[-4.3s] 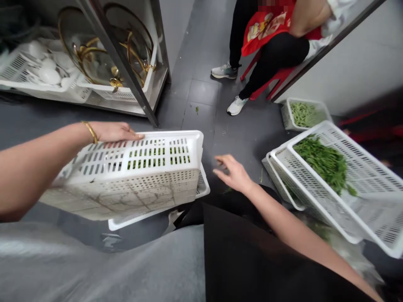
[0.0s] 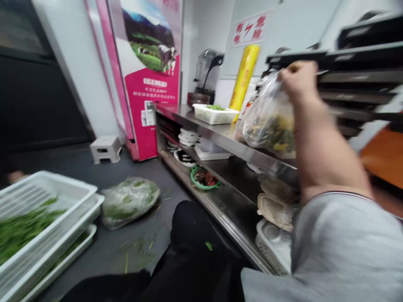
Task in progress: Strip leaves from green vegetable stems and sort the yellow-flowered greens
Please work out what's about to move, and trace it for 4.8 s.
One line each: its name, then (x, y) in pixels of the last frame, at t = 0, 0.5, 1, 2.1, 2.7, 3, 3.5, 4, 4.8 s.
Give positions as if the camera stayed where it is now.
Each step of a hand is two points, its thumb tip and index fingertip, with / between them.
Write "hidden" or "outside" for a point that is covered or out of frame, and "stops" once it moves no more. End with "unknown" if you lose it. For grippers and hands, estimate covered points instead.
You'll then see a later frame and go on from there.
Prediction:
clear bag of boxed yellow-flowered greens: (269, 122) (119, 245) outside outside outside outside outside outside outside
right hand: (289, 61)/(286, 81) (138, 192)/(139, 198) outside outside outside outside (53, 298)/(41, 295) outside (42, 285)/(31, 282)

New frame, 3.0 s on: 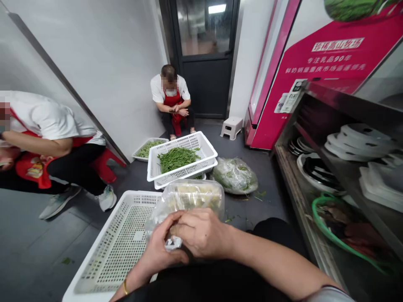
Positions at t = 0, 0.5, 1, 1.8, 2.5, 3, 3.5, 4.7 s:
clear bag of boxed yellow-flowered greens: (187, 210) (185, 215) (187, 216) (186, 213) (186, 214) (187, 216) (188, 215) (183, 218)
left hand: (191, 247)/(189, 219) (186, 216)/(184, 223) (184, 219)/(183, 225) (190, 222)/(193, 228) (189, 215)/(191, 222) (181, 208)/(183, 211) (187, 217)/(188, 219) (183, 223)/(185, 223)
right hand: (176, 240)/(175, 235) (197, 198)/(194, 191) (188, 218)/(190, 213) (197, 188)/(194, 182) (197, 192)/(199, 198) (190, 226)/(189, 213) (190, 205)/(192, 209) (188, 217)/(190, 220)

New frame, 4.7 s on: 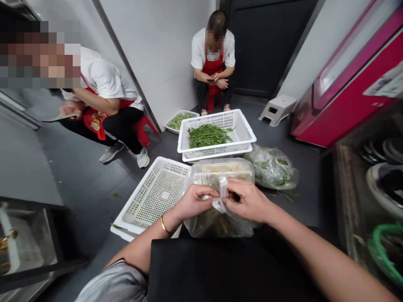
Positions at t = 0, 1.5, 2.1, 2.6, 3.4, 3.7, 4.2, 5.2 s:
left hand: (221, 202)/(221, 202) (224, 192)/(225, 194) (221, 191)/(221, 190) (222, 194)/(217, 198) (219, 191)/(214, 193) (220, 191)/(221, 192) (219, 189)/(220, 191) (219, 192)/(215, 195)
right hand: (226, 198)/(229, 202) (236, 162)/(236, 165) (223, 185)/(224, 186) (223, 193)/(223, 195) (224, 188)/(224, 189) (220, 189)/(222, 188) (226, 185)/(228, 185) (221, 191)/(221, 188)

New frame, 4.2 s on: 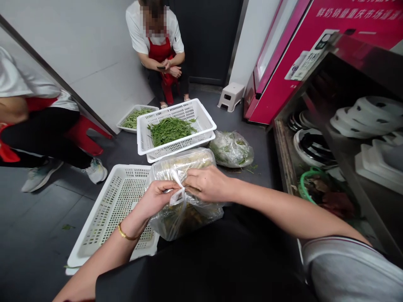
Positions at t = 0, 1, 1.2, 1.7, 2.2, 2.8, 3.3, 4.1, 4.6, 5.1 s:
left hand: (182, 192)/(184, 193) (182, 195)/(180, 199) (181, 194)/(181, 198) (183, 190)/(184, 190) (187, 193)/(187, 190) (185, 192)/(187, 190) (179, 190)/(180, 189) (175, 192)/(177, 194) stops
right hand: (188, 187)/(190, 185) (183, 194)/(185, 190) (184, 189)/(186, 187) (191, 190)/(193, 187) (191, 182)/(191, 184) (194, 181)/(190, 180) (184, 195)/(189, 187) (184, 195)/(188, 199) (185, 197)/(188, 201) (184, 192)/(186, 196)

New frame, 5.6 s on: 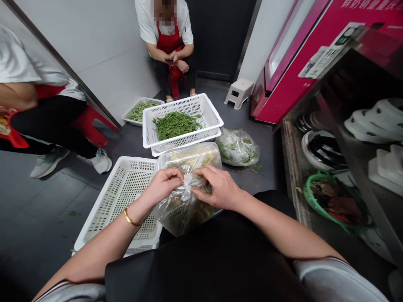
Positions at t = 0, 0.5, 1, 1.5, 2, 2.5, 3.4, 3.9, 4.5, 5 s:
clear bag of boxed yellow-flowered greens: (188, 187) (188, 188) (188, 187) (189, 189) (192, 187) (190, 197) (250, 174) (258, 177) (262, 176) (249, 160)
left hand: (182, 182)/(182, 184) (182, 185)/(183, 187) (186, 190)/(188, 189) (187, 188)/(187, 194) (189, 227)/(189, 232) (134, 255)/(136, 259) (258, 166)/(250, 169) (250, 182)/(255, 178) (200, 171)/(199, 168) (184, 126)/(183, 124)
right hand: (193, 189)/(194, 179) (194, 188)/(197, 181) (195, 190)/(193, 190) (223, 275)/(224, 263) (221, 218)/(210, 200) (228, 176)/(227, 177) (283, 152)/(281, 151) (289, 161)/(286, 160) (287, 171)/(284, 173) (229, 124)/(229, 124)

